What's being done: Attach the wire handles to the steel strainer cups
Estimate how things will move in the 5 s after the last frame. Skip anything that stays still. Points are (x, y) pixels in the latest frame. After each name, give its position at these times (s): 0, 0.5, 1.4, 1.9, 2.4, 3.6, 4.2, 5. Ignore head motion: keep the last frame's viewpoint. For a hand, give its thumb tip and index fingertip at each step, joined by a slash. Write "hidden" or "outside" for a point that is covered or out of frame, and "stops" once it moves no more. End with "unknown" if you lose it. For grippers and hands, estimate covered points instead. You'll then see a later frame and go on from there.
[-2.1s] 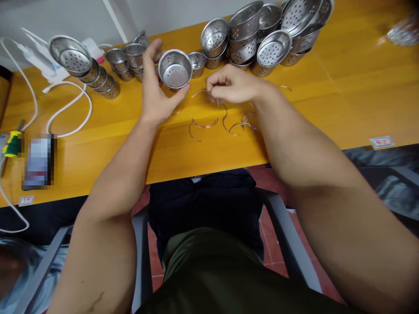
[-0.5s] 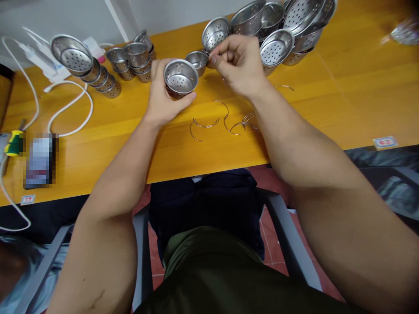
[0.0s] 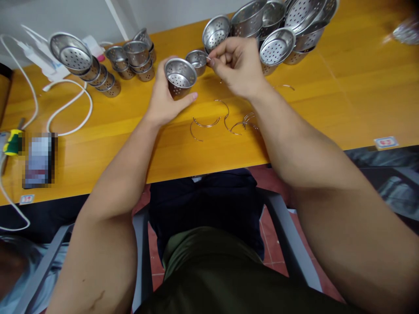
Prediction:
small perforated steel strainer cup: (180, 77) (190, 88) (189, 82) (184, 85) (188, 83) (191, 88) (186, 87) (184, 86)
curved wire handle: (213, 63) (212, 65) (214, 60) (211, 64) (211, 65) (201, 81) (197, 84) (194, 87)
left hand: (193, 104)/(177, 59) (197, 105)/(193, 75) (200, 103)/(188, 66) (202, 102)/(187, 72) (198, 101)/(187, 70) (210, 107)/(193, 79) (200, 104)/(188, 84) (198, 104)/(187, 82)
right hand: (201, 67)/(209, 66) (198, 73)/(209, 68) (199, 64)/(212, 61) (200, 67)/(206, 66) (199, 66)/(205, 66) (184, 87)/(195, 79) (190, 96)/(199, 87) (187, 97)/(196, 87)

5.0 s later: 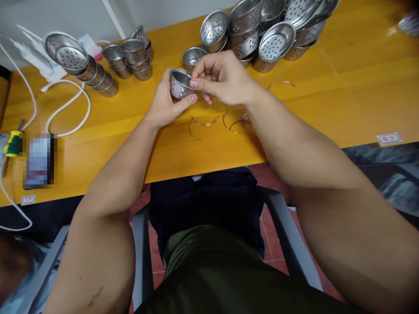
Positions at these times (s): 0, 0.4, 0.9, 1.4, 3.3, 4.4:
small perforated steel strainer cup: (182, 84) (182, 83) (175, 77) (188, 71) hidden (189, 50)
left hand: (196, 103)/(184, 80) (197, 100)/(185, 79) (195, 88)/(180, 72) (188, 84)/(173, 62) (194, 101)/(191, 85) (196, 124)/(198, 121)
right hand: (184, 95)/(194, 85) (184, 94)/(194, 86) (187, 86)/(190, 77) (190, 91)/(194, 84) unknown

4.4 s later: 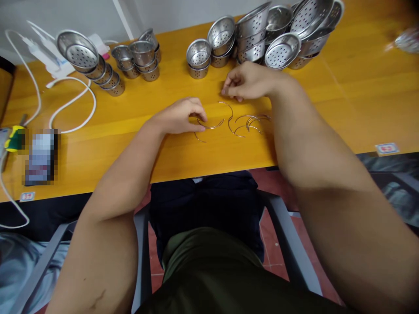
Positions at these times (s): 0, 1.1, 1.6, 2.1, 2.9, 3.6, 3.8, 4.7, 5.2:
small perforated steel strainer cup: (143, 52) (143, 52) (140, 55) (164, 51) (189, 76) (200, 85) (199, 86) (200, 89) (200, 90)
curved wire handle: (209, 127) (212, 71) (212, 72) (215, 64) (222, 60) (219, 61) (222, 61) (214, 76) (214, 77)
right hand: (217, 101)/(225, 96) (198, 80)/(203, 78) (199, 76)/(207, 81) (203, 67)/(206, 73) (211, 61)/(217, 68) (208, 68)/(216, 65) (212, 63)/(220, 61) (209, 83)/(206, 81) (207, 83)/(207, 80)

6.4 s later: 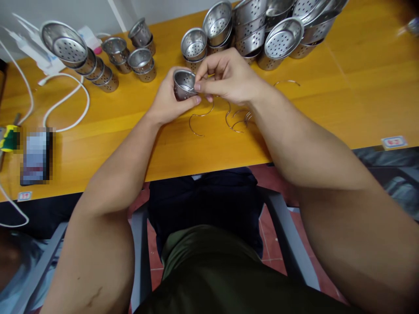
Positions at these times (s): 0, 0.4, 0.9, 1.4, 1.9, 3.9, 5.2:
small perforated steel strainer cup: (185, 85) (185, 84) (183, 79) (188, 74) (219, 64) (219, 57) (219, 57)
small perforated steel strainer cup: (141, 61) (141, 61) (141, 61) (141, 61) (141, 61) (174, 59) (175, 60)
curved wire handle: (195, 87) (194, 88) (194, 82) (198, 79) (223, 71) hidden hidden
curved wire handle: (206, 113) (206, 113) (206, 113) (206, 113) (206, 113) (201, 105) (211, 97)
left hand: (200, 101)/(191, 75) (197, 103)/(191, 74) (197, 99)/(187, 68) (193, 98)/(179, 64) (163, 68)/(143, 48) (186, 82)/(161, 36) (187, 83)/(171, 46)
right hand: (189, 95)/(197, 88) (187, 97)/(197, 90) (190, 89)/(194, 75) (197, 93)/(196, 86) (217, 80)/(220, 78) (206, 116)/(204, 111) (213, 105)/(212, 103)

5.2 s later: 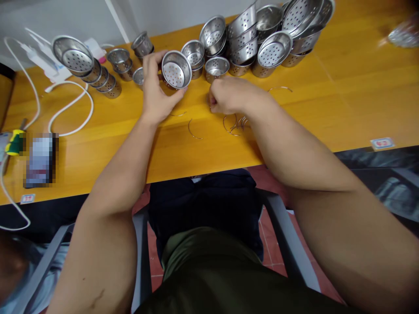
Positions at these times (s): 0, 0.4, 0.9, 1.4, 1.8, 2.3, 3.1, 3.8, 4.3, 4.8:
small perforated steel strainer cup: (176, 71) (177, 71) (178, 72) (172, 73) (168, 73) (176, 78) (185, 84) (190, 87) (183, 86) (184, 87)
curved wire handle: (209, 103) (205, 103) (199, 108) (201, 87) (202, 95) (208, 76) (201, 71) (198, 80) (194, 86) (193, 88)
left hand: (187, 90)/(173, 57) (185, 89)/(172, 58) (191, 98)/(169, 58) unknown
right hand: (211, 110)/(211, 108) (210, 101)/(209, 102) (212, 118)/(208, 114) (210, 98)/(204, 98) (207, 98)/(205, 93) (199, 85)/(206, 77) (198, 72)/(200, 76) (192, 88)/(188, 75) (189, 92)/(195, 89) (185, 93)/(198, 88)

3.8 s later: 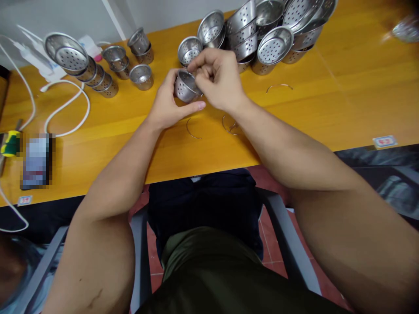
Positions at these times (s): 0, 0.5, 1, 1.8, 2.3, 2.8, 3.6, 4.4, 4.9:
small perforated steel strainer cup: (187, 85) (180, 85) (181, 86) (180, 85) (180, 85) (176, 81) (218, 52) (213, 59) (213, 58)
small perforated steel strainer cup: (141, 77) (141, 77) (141, 77) (141, 77) (141, 77) (141, 77) (141, 77) (142, 77) (159, 69)
curved wire handle: (195, 78) (191, 85) (190, 86) (189, 87) (189, 88) (186, 83) (223, 61) (223, 49) hidden
left hand: (206, 105)/(188, 79) (193, 100)/(182, 85) (200, 99)/(184, 82) (198, 104)/(184, 81) (198, 100)/(184, 82) (193, 93)/(179, 72) (188, 84)/(170, 70) (163, 97)/(148, 81) (173, 84)/(152, 53)
right hand: (189, 87)/(184, 73) (185, 91)/(192, 88) (181, 92)/(195, 87) (174, 92)/(193, 88) (176, 92)/(191, 88) (186, 100)/(186, 90) (215, 72)/(219, 65) (224, 56)/(218, 53) (202, 108)/(198, 106)

